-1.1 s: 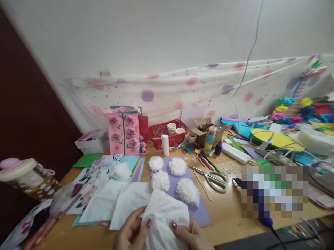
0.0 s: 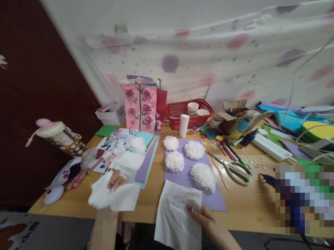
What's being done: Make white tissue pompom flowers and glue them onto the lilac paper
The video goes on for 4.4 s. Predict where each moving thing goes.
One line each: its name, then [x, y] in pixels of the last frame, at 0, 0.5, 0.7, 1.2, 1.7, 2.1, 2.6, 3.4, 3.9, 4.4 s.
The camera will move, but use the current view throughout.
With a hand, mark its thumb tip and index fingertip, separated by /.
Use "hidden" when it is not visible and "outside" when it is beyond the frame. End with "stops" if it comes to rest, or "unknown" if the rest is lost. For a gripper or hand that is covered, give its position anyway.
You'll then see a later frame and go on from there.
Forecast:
crinkled white tissue sheet: [115, 194] [120, 201] [131, 193] [164, 205] [149, 206] [152, 192] [155, 177] [147, 186] [167, 199] [171, 198]
smooth white tissue sheet: [178, 215] [171, 211] [171, 204] [176, 194] [169, 202] [169, 203] [174, 205] [173, 200] stops
left hand: [113, 169]/[109, 177] [122, 180]/[118, 169] [136, 183]/[132, 176] [165, 197]/[160, 190] [145, 186]/[151, 202] [145, 190]/[139, 222] [153, 177]/[153, 167] [150, 186]/[148, 177] [166, 188]/[163, 186] [178, 199]/[171, 188]
right hand: [188, 205]/[180, 204] [183, 197]/[173, 198] [187, 194]/[175, 194] [174, 196]/[163, 199] [176, 201]/[157, 201] [178, 195]/[160, 202] [183, 190]/[162, 196] [194, 200]/[193, 188] [180, 196]/[179, 204] [182, 197]/[182, 202]

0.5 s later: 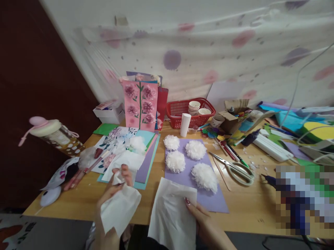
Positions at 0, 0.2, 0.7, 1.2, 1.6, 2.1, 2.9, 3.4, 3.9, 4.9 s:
crinkled white tissue sheet: [120, 205] [132, 196] [167, 210] [151, 211] [154, 196] [157, 180] [149, 189] [170, 202] [173, 202] [171, 217]
smooth white tissue sheet: [173, 214] [173, 208] [179, 197] [172, 206] [171, 206] [177, 208] [175, 203] stops
left hand: [122, 182]/[118, 170] [137, 185]/[133, 178] [167, 201]/[162, 193] [147, 189]/[152, 205] [146, 194]/[140, 227] [155, 179]/[155, 169] [152, 189]/[149, 178] [169, 191]/[164, 188] [181, 203]/[173, 190] [168, 205]/[168, 191]
right hand: [186, 200]/[175, 200] [190, 197]/[177, 197] [176, 199]/[164, 201] [179, 204]/[159, 204] [180, 198]/[161, 205] [186, 193]/[164, 199] [197, 204]/[196, 190] [183, 199]/[182, 207] [185, 200]/[185, 205] [180, 200]/[180, 183]

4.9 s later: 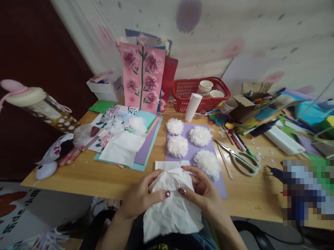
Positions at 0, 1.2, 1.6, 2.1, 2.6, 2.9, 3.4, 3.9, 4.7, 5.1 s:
crinkled white tissue sheet: [171, 203] [176, 183] [179, 181] [176, 182] [182, 180] [183, 183] [185, 183] [191, 196] [187, 191] [192, 184]
left hand: [169, 191]/[169, 176] [164, 166]/[161, 161] [171, 174]/[167, 161] [175, 175]/[158, 152] [179, 172]/[178, 173] [183, 178]/[182, 179] [188, 180]/[176, 183] [187, 186]/[174, 187] [181, 174]/[180, 184] [181, 181]/[195, 171]
right hand: [182, 187]/[183, 169] [190, 174]/[186, 174] [194, 172]/[188, 177] [194, 182]/[186, 167] [197, 187]/[191, 164] [205, 189]/[197, 169] [204, 188]/[199, 168] [208, 187]/[192, 177] [201, 172]/[199, 189] [200, 173]/[193, 183]

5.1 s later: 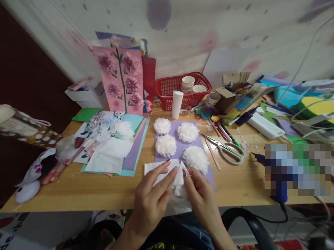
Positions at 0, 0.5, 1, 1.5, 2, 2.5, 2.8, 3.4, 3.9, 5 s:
crinkled white tissue sheet: [176, 184] [173, 190] [180, 187] [174, 195] [184, 204] [176, 194] [170, 198] [178, 191] [180, 186] [179, 198]
left hand: [166, 182]/[177, 170] [160, 177]/[168, 168] [167, 189]/[184, 181] [173, 183]/[178, 171] [169, 185]/[186, 185] [170, 186]/[168, 172] [169, 182]/[167, 182] [169, 186]/[181, 182] [177, 199]/[188, 198] [159, 191]/[158, 197]
right hand: [183, 172]/[180, 181] [183, 176]/[174, 176] [190, 174]/[180, 177] [180, 189]/[170, 184] [188, 181]/[178, 179] [184, 180]/[180, 180] [179, 191]/[176, 187] [179, 181]/[168, 185] [184, 177]/[171, 179] [196, 190]/[186, 182]

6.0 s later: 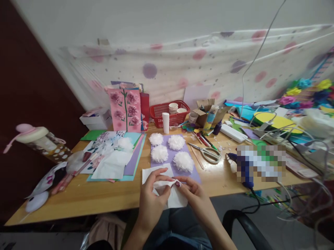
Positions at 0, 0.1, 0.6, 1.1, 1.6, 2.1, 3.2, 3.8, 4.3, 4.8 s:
crinkled white tissue sheet: [171, 190] [170, 193] [167, 183] [167, 172] [166, 169] [165, 171] [169, 173] [171, 175] [168, 177] [168, 178]
left hand: [168, 185]/[165, 171] [167, 188]/[163, 169] [166, 186]/[166, 164] [163, 176]/[160, 157] [162, 166]/[163, 165] [163, 175]/[169, 170] [161, 177]/[166, 173] [163, 177]/[170, 171] [164, 175]/[168, 173] [163, 176]/[160, 168]
right hand: [177, 182]/[173, 184] [176, 182]/[171, 186] [174, 169]/[168, 173] [167, 169]/[166, 167] [167, 164]/[166, 168] [167, 165]/[163, 170] [167, 171]/[165, 175] [174, 169]/[169, 175] [171, 171]/[168, 168] [171, 173]/[170, 168]

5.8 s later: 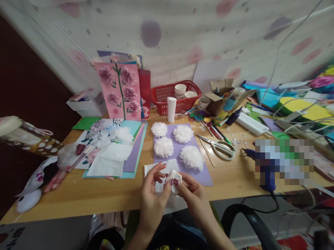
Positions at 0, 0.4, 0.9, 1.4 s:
crinkled white tissue sheet: [174, 181] [174, 180] [171, 180] [175, 191]
left hand: [168, 179]/[164, 166] [169, 178]/[172, 176] [168, 174]/[171, 179] [171, 181]/[178, 173]
right hand: [176, 180]/[171, 177] [176, 180]/[176, 184] [174, 180]/[178, 187] [173, 182]/[172, 188]

